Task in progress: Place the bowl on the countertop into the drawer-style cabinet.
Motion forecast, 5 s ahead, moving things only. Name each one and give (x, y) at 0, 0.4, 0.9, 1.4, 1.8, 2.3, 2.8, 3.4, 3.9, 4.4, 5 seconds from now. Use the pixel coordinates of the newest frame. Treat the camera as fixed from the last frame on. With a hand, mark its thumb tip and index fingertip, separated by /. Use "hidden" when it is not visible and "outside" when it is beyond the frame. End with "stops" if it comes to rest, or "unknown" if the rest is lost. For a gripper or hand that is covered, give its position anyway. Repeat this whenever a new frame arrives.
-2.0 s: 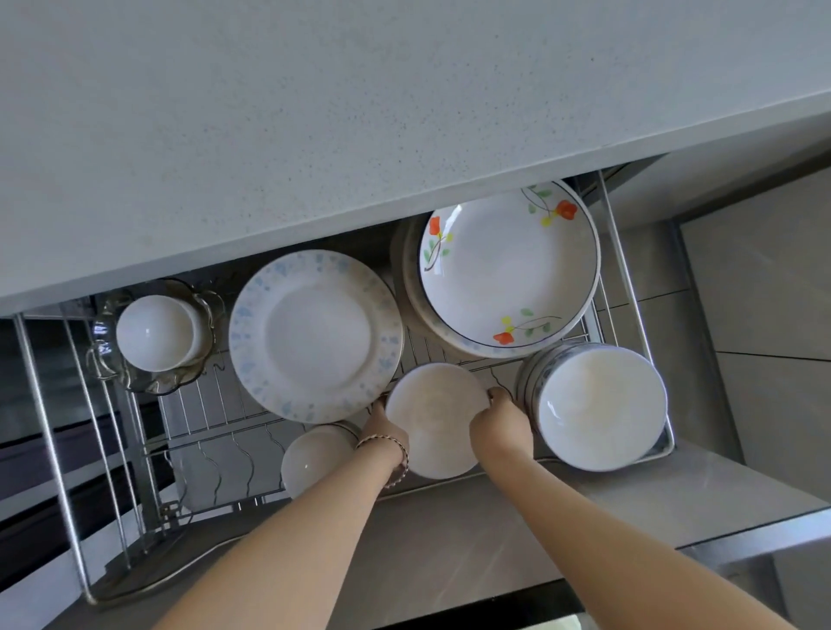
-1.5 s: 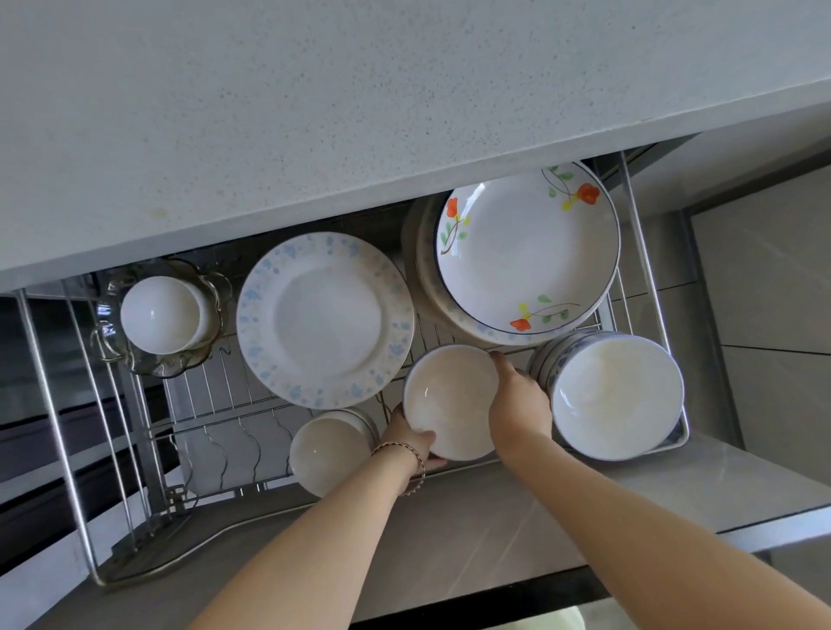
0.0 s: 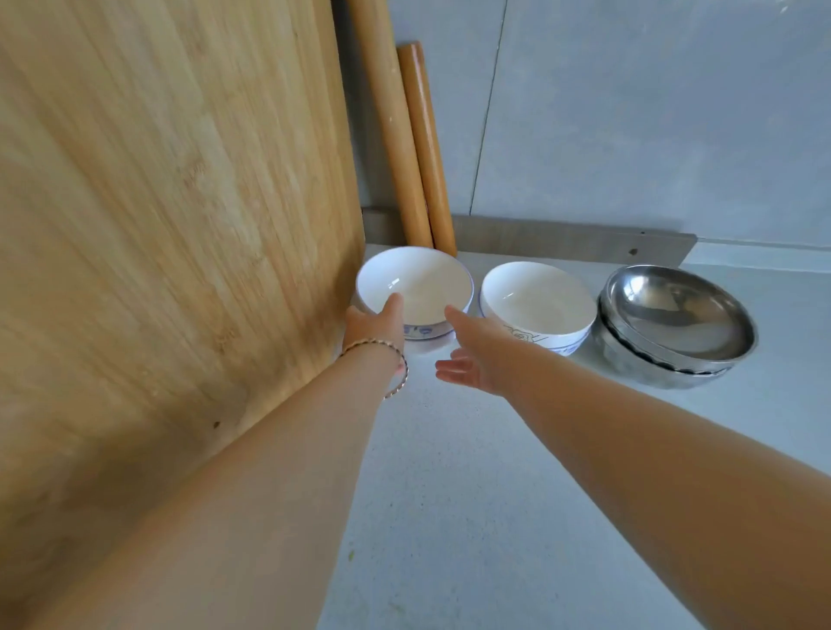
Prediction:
white bowl with blue rim: (415, 291) (414, 333) outside outside outside outside outside hidden hidden outside outside
stack of stainless steel bowls: (675, 322) (675, 322) (675, 322) (675, 322) (675, 322) (675, 322) (675, 322) (675, 322) (668, 321) (790, 519) outside
left hand: (399, 296)/(369, 309) (402, 387)/(379, 361) outside outside outside outside outside (668, 500)/(657, 472) (663, 344)/(626, 351) (727, 575)/(700, 524) outside
right hand: (441, 310)/(453, 328) (458, 371)/(450, 352) outside outside outside outside outside (785, 524)/(741, 505) (693, 359)/(679, 355) outside outside

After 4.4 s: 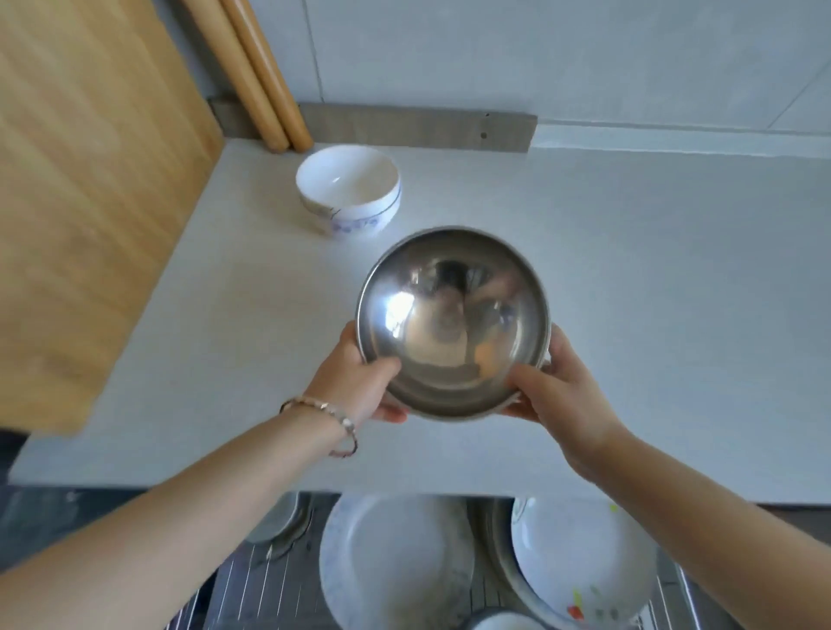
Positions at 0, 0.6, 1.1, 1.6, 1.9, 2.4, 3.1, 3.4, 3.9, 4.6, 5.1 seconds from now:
stack of stainless steel bowls: (453, 322) outside outside outside outside stops
stack of white bowls with blue floral pattern: (349, 188) (349, 188) (349, 188) (349, 188) (349, 188) (349, 188) (357, 184) (362, 220) (416, 495) outside outside
left hand: (395, 358)/(390, 329) outside outside outside (209, 610)/(231, 591) (273, 308)/(281, 315) (328, 209)/(317, 190) (322, 254)/(307, 210) (323, 564)/(321, 468) outside outside
right hand: (507, 380)/(500, 324) outside outside outside (317, 629)/(326, 601) (379, 331)/(382, 328) (371, 207)/(385, 198) (378, 254)/(397, 226) (461, 492)/(466, 519) outside outside/(295, 626)

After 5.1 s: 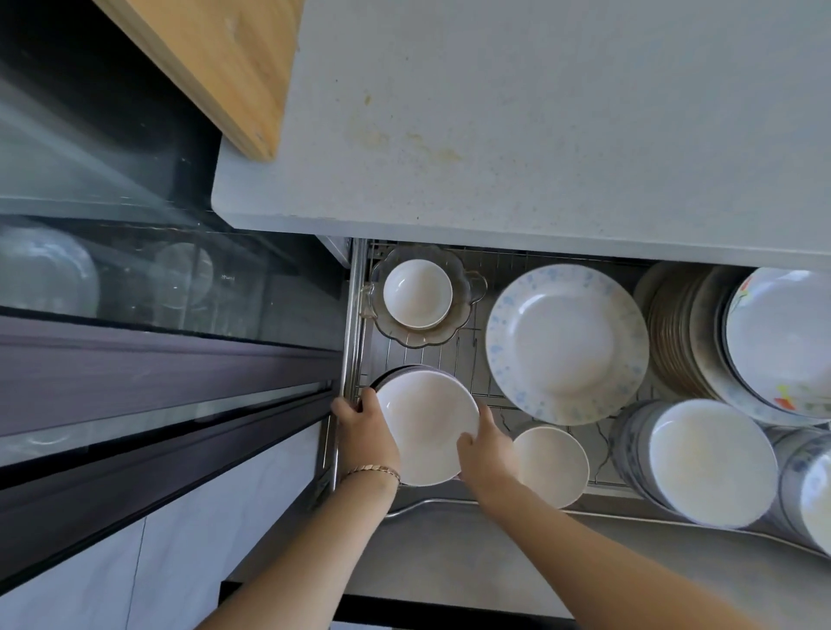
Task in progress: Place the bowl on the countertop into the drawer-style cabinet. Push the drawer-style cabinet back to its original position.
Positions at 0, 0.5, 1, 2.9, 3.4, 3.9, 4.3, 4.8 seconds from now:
stack of white bowls with blue floral pattern: (426, 426) (417, 426) (410, 424) (379, 287) (379, 287) (379, 287) hidden hidden
pull-out drawer with wire dish rack: (610, 418) (610, 418) (610, 418) (579, 401) (573, 347) (574, 317) (600, 298) (626, 297)
left hand: (364, 432)/(362, 397) (386, 430)/(355, 388) (374, 434)/(357, 410) (648, 617)/(610, 600) unknown
right hand: (472, 438)/(473, 394) (467, 430)/(468, 387) (466, 412)/(464, 373) outside outside outside outside outside

